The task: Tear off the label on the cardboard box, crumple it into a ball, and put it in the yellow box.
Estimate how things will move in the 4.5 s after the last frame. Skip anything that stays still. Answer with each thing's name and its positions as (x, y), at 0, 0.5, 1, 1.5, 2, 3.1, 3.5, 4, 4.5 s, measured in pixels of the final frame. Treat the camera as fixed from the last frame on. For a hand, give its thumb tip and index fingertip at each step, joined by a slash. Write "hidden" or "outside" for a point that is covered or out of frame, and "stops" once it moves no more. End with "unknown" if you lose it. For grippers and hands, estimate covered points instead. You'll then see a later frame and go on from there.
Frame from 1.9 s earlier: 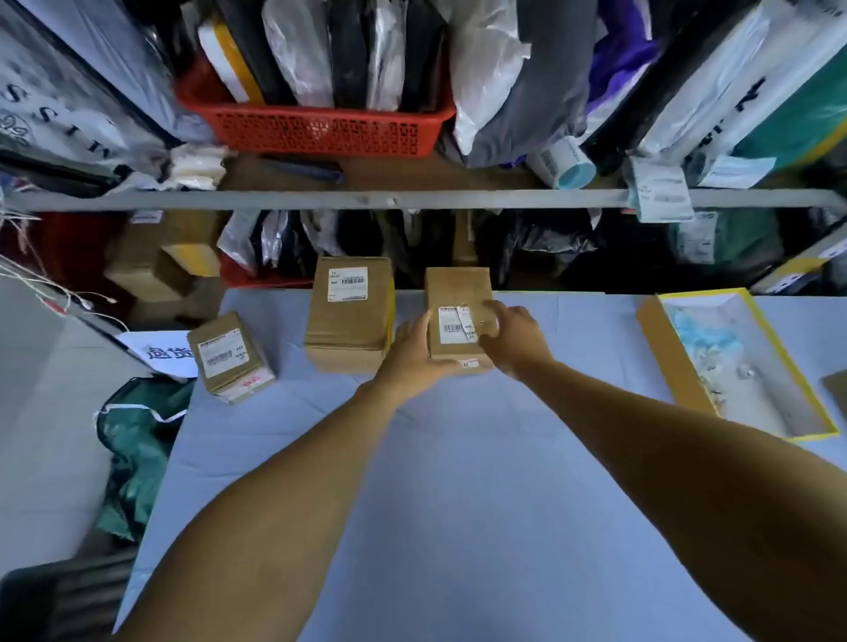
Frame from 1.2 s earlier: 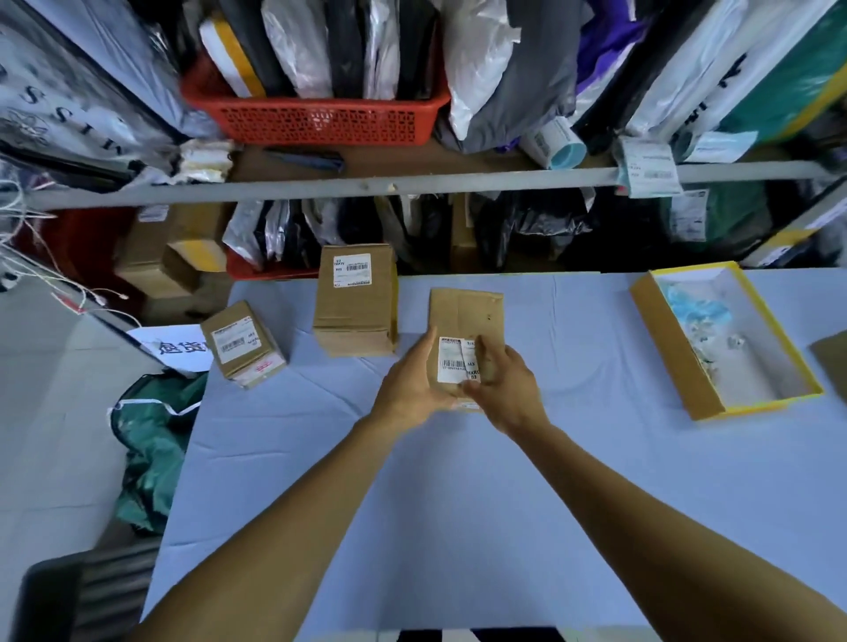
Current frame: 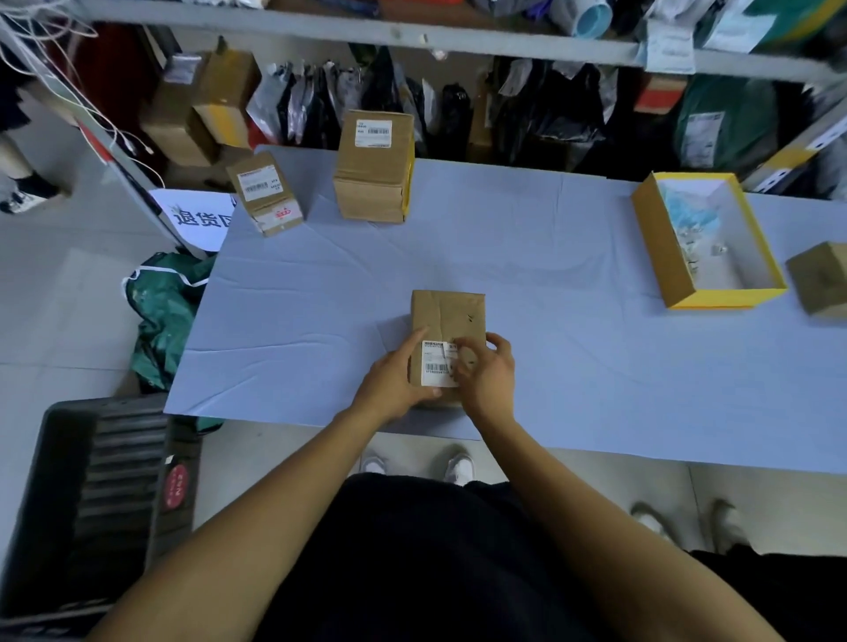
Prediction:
right hand: (460, 361)/(453, 344) (457, 358)/(453, 344) (459, 356)/(454, 345) (458, 346)/(453, 343) (461, 345)/(454, 351) (459, 343)/(454, 347) (455, 341)/(450, 340) (457, 347)/(451, 344) (443, 353)/(449, 344)

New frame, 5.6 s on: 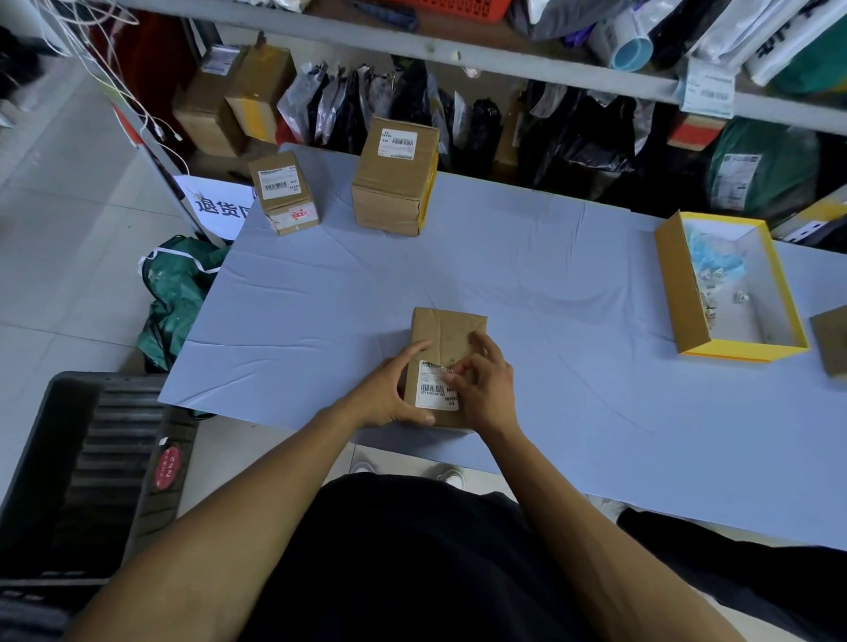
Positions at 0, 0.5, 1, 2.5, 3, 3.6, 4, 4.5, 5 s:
torn white barcode label: (437, 385) (435, 388) (436, 388) (437, 391) (437, 392) (438, 393) (443, 386) (490, 276) (475, 241)
left hand: (431, 423)/(430, 343) (431, 424)/(431, 344) (432, 423)/(431, 343) (435, 423)/(433, 343) (436, 423)/(434, 343) (437, 423)/(435, 343) (437, 423)/(435, 342) (432, 410)/(410, 307) (438, 332)/(425, 288)
right hand: (444, 374)/(451, 378) (448, 376)/(455, 383) (450, 377)/(457, 384) (453, 378)/(458, 385) (453, 380)/(459, 385) (452, 379)/(459, 387) (460, 373)/(469, 383) (423, 381)/(471, 295) (438, 309)/(474, 259)

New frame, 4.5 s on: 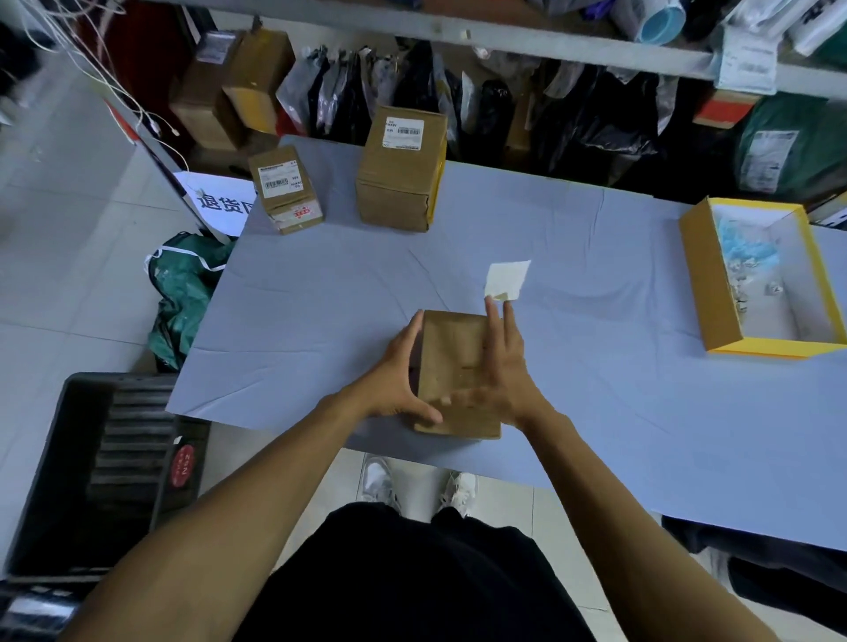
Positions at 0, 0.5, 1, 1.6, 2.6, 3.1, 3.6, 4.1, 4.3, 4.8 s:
narrow cardboard box: (457, 372) (454, 360) (460, 355) (460, 355) (453, 342) (457, 328) stops
torn white barcode label: (506, 279) (488, 240) (538, 247) (540, 260) (486, 290) (461, 237) (457, 247) (494, 262) (489, 266) (692, 311)
left hand: (446, 421)/(420, 312) (451, 338)/(436, 290) (463, 326)/(451, 274) (437, 293)/(435, 275) (439, 331)/(435, 274) (478, 269)/(475, 236) (450, 251)/(451, 247) (477, 262)/(480, 263) (485, 254)/(493, 253) (686, 296)/(693, 302)
right hand: (436, 393)/(485, 299) (450, 313)/(488, 259) (473, 336)/(519, 270) (477, 311)/(525, 273) (463, 338)/(488, 304) (478, 247)/(482, 231) (478, 251)/(466, 255) (500, 257)/(500, 266) (495, 272)/(495, 275) (713, 311)/(709, 309)

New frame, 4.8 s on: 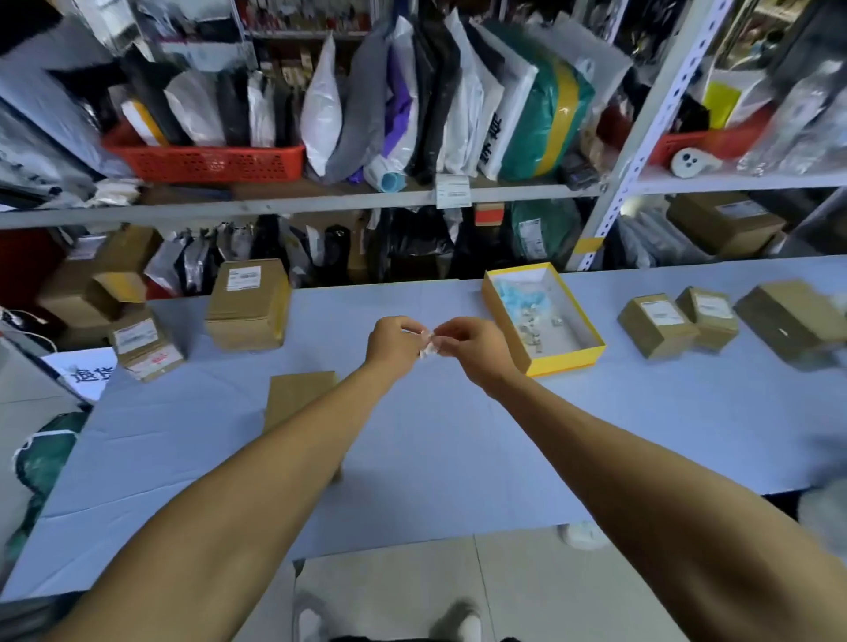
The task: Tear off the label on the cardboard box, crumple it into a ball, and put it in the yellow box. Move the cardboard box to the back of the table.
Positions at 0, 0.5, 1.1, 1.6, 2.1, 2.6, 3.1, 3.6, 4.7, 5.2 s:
narrow cardboard box: (296, 408) (296, 408) (296, 408) (296, 408) (296, 408) (296, 408) (296, 408) (308, 426) (340, 298) (346, 302)
torn white barcode label: (429, 345) (486, 331) (518, 300) hidden hidden hidden hidden hidden hidden hidden
left hand: (428, 337)/(429, 340) (491, 336)/(490, 328) (511, 297)/(522, 300) (540, 299)/(538, 303) (555, 289)/(555, 284) (544, 306)/(529, 260) (353, 402)/(323, 337) (291, 486)/(279, 407) (321, 321)/(320, 279) (274, 319)/(268, 281)
right hand: (436, 341)/(433, 341) (488, 330)/(490, 336) (521, 296)/(525, 304) (566, 295)/(574, 295) (584, 281)/(581, 281) (556, 287)/(552, 273) (356, 369)/(365, 331) (310, 485)/(316, 406) (336, 320)/(344, 277) (284, 312)/(285, 278)

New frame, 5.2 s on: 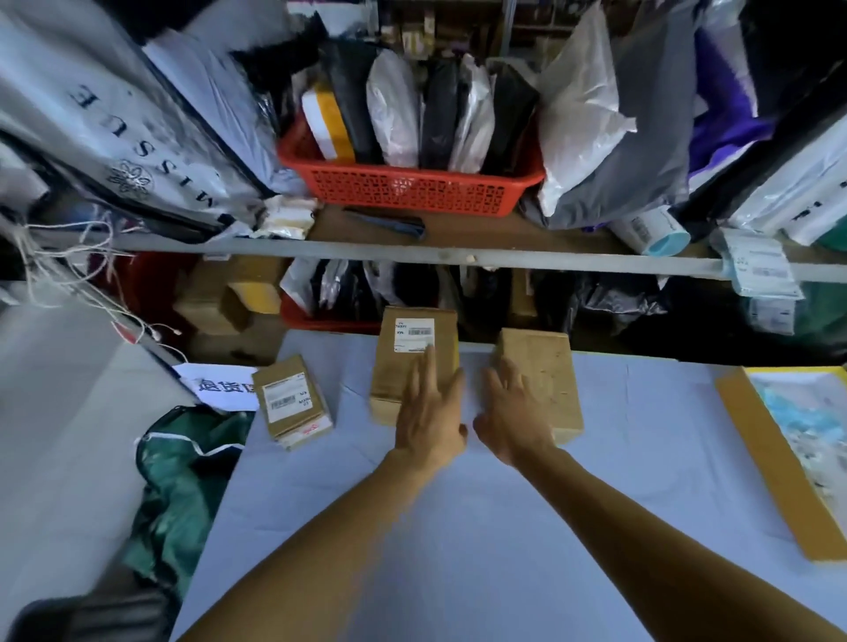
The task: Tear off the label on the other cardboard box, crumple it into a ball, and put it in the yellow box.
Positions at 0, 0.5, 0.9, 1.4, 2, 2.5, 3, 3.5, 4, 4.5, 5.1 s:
wide cardboard box with yellow tape: (414, 360) (404, 383) (445, 542) outside outside stops
white shipping label: (413, 335) (396, 355) (439, 514) outside outside outside outside outside outside outside outside
left hand: (464, 420)/(460, 364) (371, 445)/(371, 376) outside/(407, 554) outside outside outside outside outside outside outside outside
right hand: (480, 416)/(482, 362) (415, 439)/(417, 376) outside/(468, 565) outside outside outside outside outside outside outside outside

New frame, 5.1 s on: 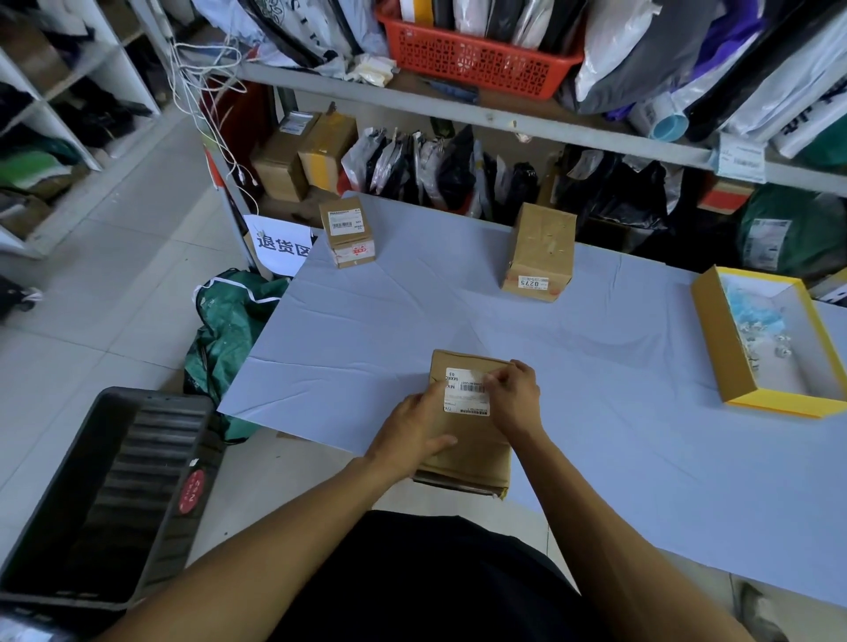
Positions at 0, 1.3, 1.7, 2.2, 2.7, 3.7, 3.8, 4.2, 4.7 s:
left hand: (455, 437)/(447, 378) (448, 450)/(443, 363) (445, 456)/(444, 365) stops
right hand: (492, 375)/(487, 388) (485, 375)/(484, 378) (485, 372)/(490, 378) (481, 376)/(488, 379) (480, 377)/(492, 389) (474, 385)/(482, 385) stops

